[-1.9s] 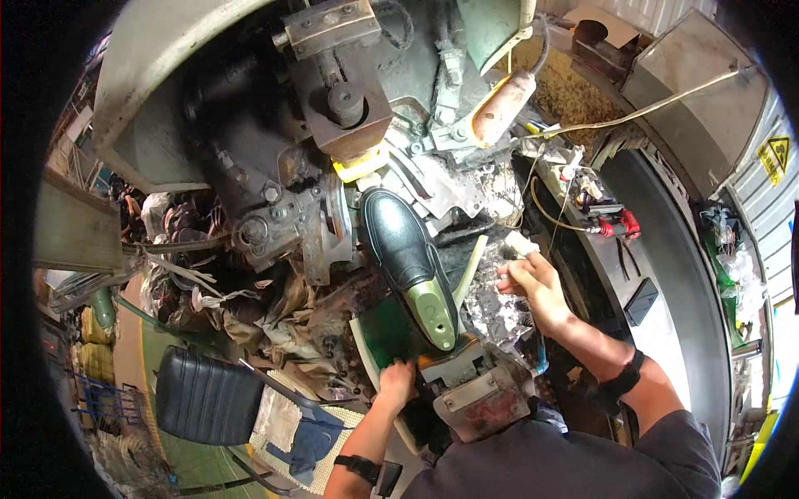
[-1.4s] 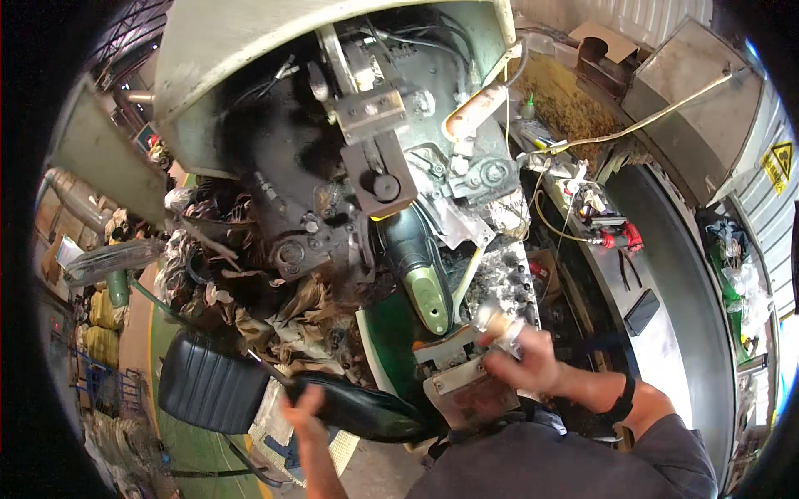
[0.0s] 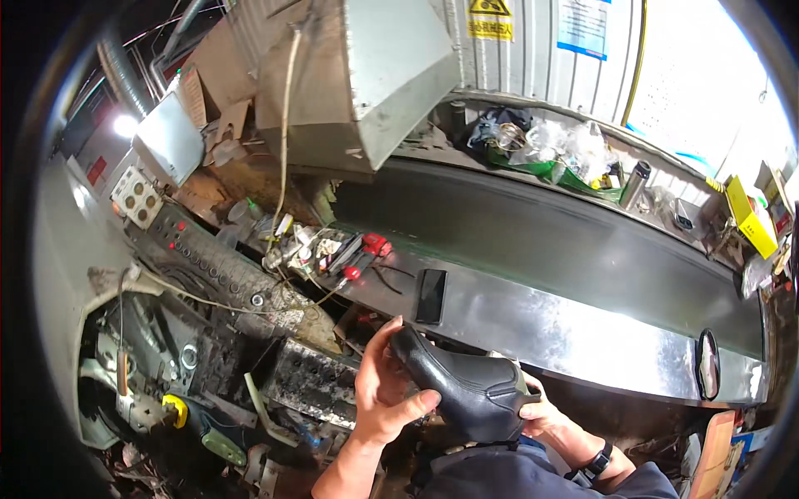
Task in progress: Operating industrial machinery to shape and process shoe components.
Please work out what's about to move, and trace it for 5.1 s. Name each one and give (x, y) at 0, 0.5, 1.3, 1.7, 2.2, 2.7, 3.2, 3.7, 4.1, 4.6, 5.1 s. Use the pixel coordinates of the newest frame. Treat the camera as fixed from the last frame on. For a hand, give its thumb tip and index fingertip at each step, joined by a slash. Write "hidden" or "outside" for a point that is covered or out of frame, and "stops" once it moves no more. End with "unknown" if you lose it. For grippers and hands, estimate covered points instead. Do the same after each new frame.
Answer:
black leather shoe on green last: (459, 384) (510, 349) (488, 338) (485, 322) (497, 316) (499, 317) (495, 312) (501, 340) (521, 339) (518, 326) (512, 337)
left hand: (434, 395)/(396, 323) (502, 350)/(460, 286) (444, 309)/(451, 293) (448, 303)/(446, 277) (464, 296)/(453, 275) (451, 296)/(443, 279) (468, 295)/(460, 276) (449, 311)/(464, 283) (485, 319)/(481, 283) (465, 305)/(494, 272) (454, 291)/(462, 275)
right hand: (521, 414)/(494, 367) (562, 366)/(530, 349) (552, 361)/(541, 329) (524, 355)/(532, 326) (523, 315)/(525, 283) (524, 296)/(527, 273) (518, 299)/(528, 283) (542, 269)/(533, 225) (510, 282)/(506, 260) (530, 251)/(488, 247) (498, 282)/(504, 256)

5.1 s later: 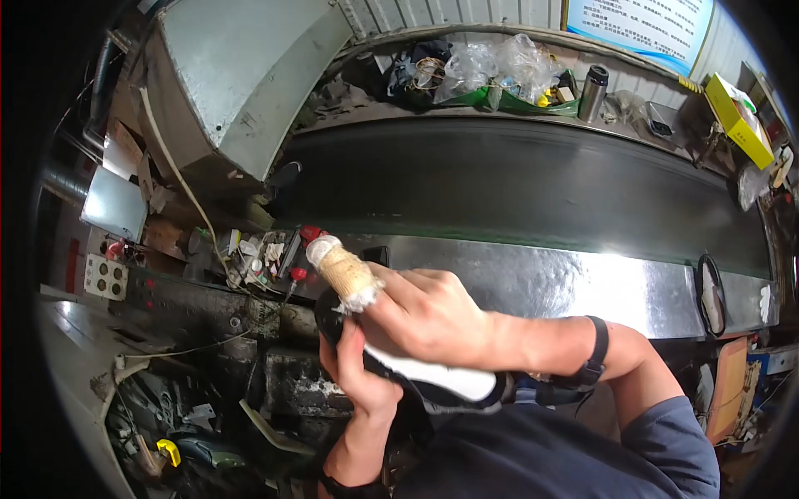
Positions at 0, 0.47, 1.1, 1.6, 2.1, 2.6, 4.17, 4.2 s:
black leather shoe on green last: (412, 368) (390, 369) (316, 385) (366, 367) (371, 358) (358, 355) (388, 375) (387, 376)
left hand: (339, 325)/(354, 294) (305, 350)/(330, 308) (266, 379)/(282, 334) (313, 410)/(241, 341) (240, 334)/(254, 317) (253, 334)/(252, 313) (344, 438)/(262, 375) (342, 437)/(262, 373)
right hand: (370, 316)/(366, 286) (379, 344)/(380, 288) (403, 370)/(403, 305) (446, 370)/(413, 328) (418, 420)/(431, 335) (401, 419)/(416, 364) (456, 369)/(451, 330) (455, 368)/(450, 330)

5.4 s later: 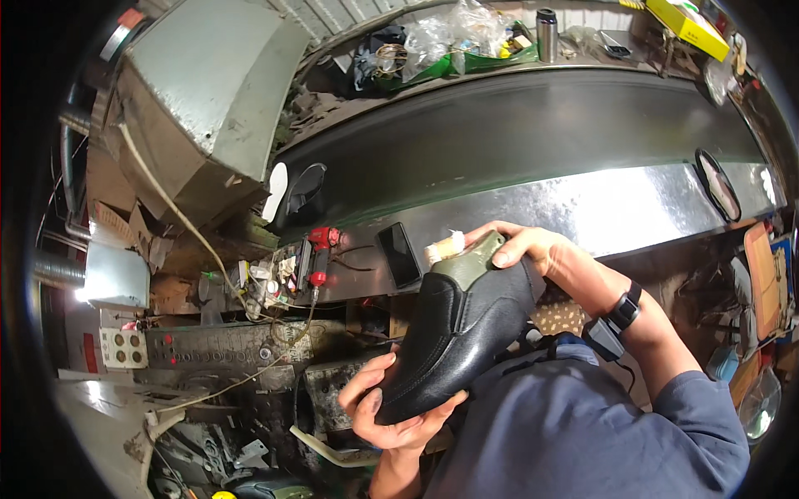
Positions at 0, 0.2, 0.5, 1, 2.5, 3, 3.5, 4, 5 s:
black leather shoe on green last: (456, 327) (450, 327) (448, 329) (455, 329) (681, 197) stops
black leather shoe on green last: (275, 492) hidden hidden hidden (402, 361) (492, 243) (635, 139) stops
black leather shoe upper: (305, 192) (305, 192) (305, 192) (305, 192) (305, 192) (305, 192) (305, 192) (443, 166) (512, 159)
green shoe last with white insole: (275, 192) (275, 192) (275, 192) (275, 192) (275, 192) (275, 192) (275, 192) (297, 167) (469, 204)
left hand: (470, 400)/(368, 387) (464, 394)/(366, 386) (457, 401)/(361, 386) (446, 386)/(365, 363) (403, 417)/(367, 403) (430, 298)/(447, 299) (364, 209)/(353, 198) (320, 180)/(303, 174) (496, 273)/(507, 258)
right hand: (493, 264)/(465, 240) (485, 261)/(457, 241) (480, 264)/(454, 242) (489, 275)/(467, 253) (428, 327)/(393, 257) (521, 181)/(524, 154) (582, 187)/(594, 168) (484, 199)/(501, 187) (579, 210)/(570, 208)

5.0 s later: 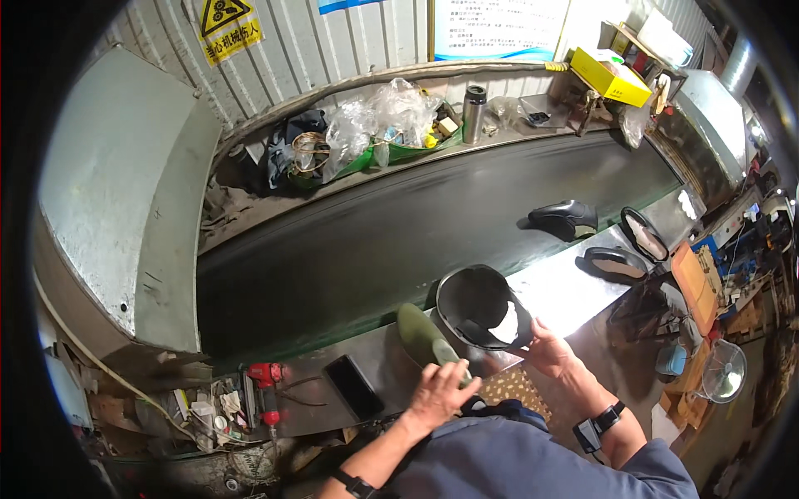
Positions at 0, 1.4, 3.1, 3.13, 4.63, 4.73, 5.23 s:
black leather shoe upper: (483, 308) (439, 359) outside outside outside stops
green shoe last with white insole: (431, 343) (464, 367) outside outside outside stops
left hand: (462, 392)/(471, 378) (406, 320)/(404, 323) outside unknown
right hand: (534, 320)/(520, 313) (485, 414)/(480, 402) outside outside outside outside outside

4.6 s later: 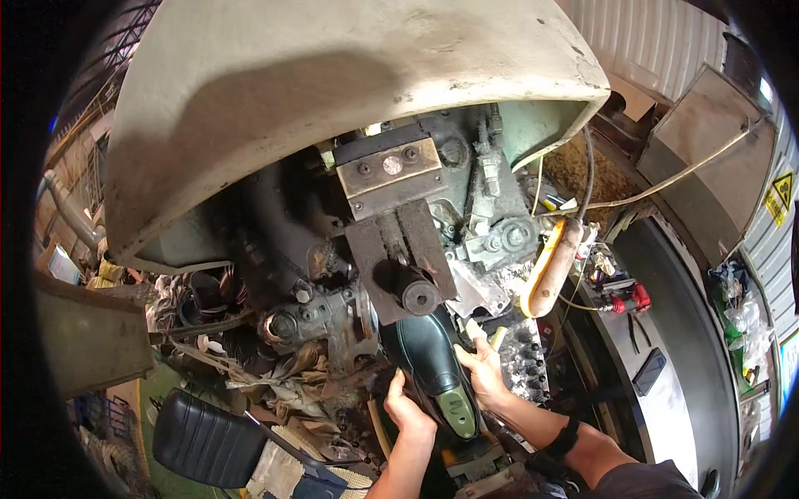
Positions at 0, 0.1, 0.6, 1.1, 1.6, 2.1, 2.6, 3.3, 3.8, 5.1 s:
black leather shoe upper: (427, 356) (429, 354) (429, 358) (431, 357) (433, 349) (433, 349) (433, 349) (427, 341) (437, 330) (412, 344)
green shoe last with white insole: (447, 393) (449, 393) (448, 393) (449, 395) (451, 390) (451, 390) (451, 390) (449, 391) (460, 379) (431, 378)
left hand: (399, 371)/(411, 361) (399, 371)/(411, 362) (391, 370)/(405, 358) (394, 366)/(411, 356) (346, 421)/(346, 423) (371, 461)/(367, 458) (322, 427)/(316, 424) (407, 379)/(428, 365) (414, 373)/(430, 365) (457, 388)/(395, 363)
right hand: (457, 347)/(462, 326) (457, 347)/(463, 326) (458, 338)/(459, 326) (460, 336)/(455, 330) (539, 348)/(545, 332) (574, 351)/(581, 341) (539, 358)/(539, 341) (469, 358)/(440, 373) (470, 355)/(462, 359) (492, 394)/(498, 383)

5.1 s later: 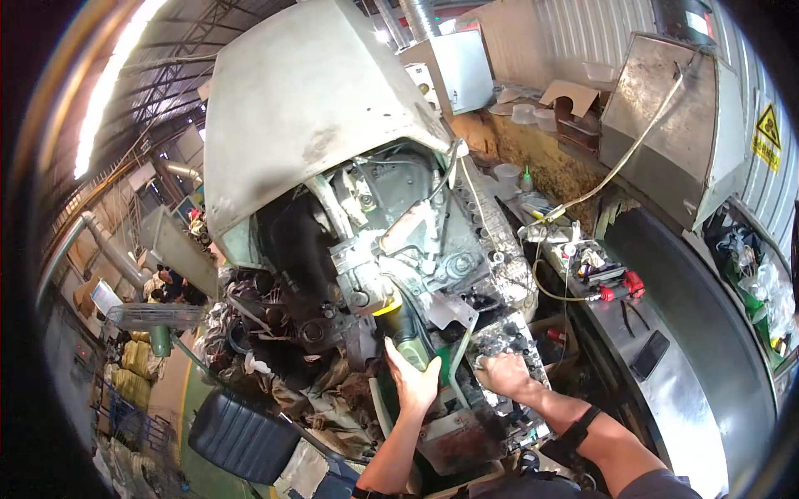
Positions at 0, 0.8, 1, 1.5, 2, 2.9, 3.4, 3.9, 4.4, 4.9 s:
black leather shoe upper: (399, 324) (401, 327) (402, 328) (403, 322) (406, 326) (408, 337) (438, 398) (576, 415) (721, 418) (739, 436)
green shoe last with white insole: (409, 347) (410, 349) (410, 351) (413, 347) (414, 348) (412, 358) (457, 429) (594, 452) (731, 418) (746, 438)
left hand: (437, 362)/(386, 338) (437, 363)/(385, 340) (437, 364)/(385, 341) (431, 358)/(406, 327) (432, 354)/(415, 327) (370, 366)/(378, 360) (428, 381)/(424, 352) (583, 386)/(584, 365) (633, 419)/(632, 407) (625, 364)/(619, 351)
right hand: (476, 374)/(484, 367) (475, 371)/(482, 367) (476, 371)/(482, 368) (479, 369)/(486, 367) (482, 367)/(488, 365) (410, 377)/(423, 340) (466, 457)/(477, 403) (570, 484)/(605, 454) (732, 425)/(736, 420) (708, 453)/(726, 444)

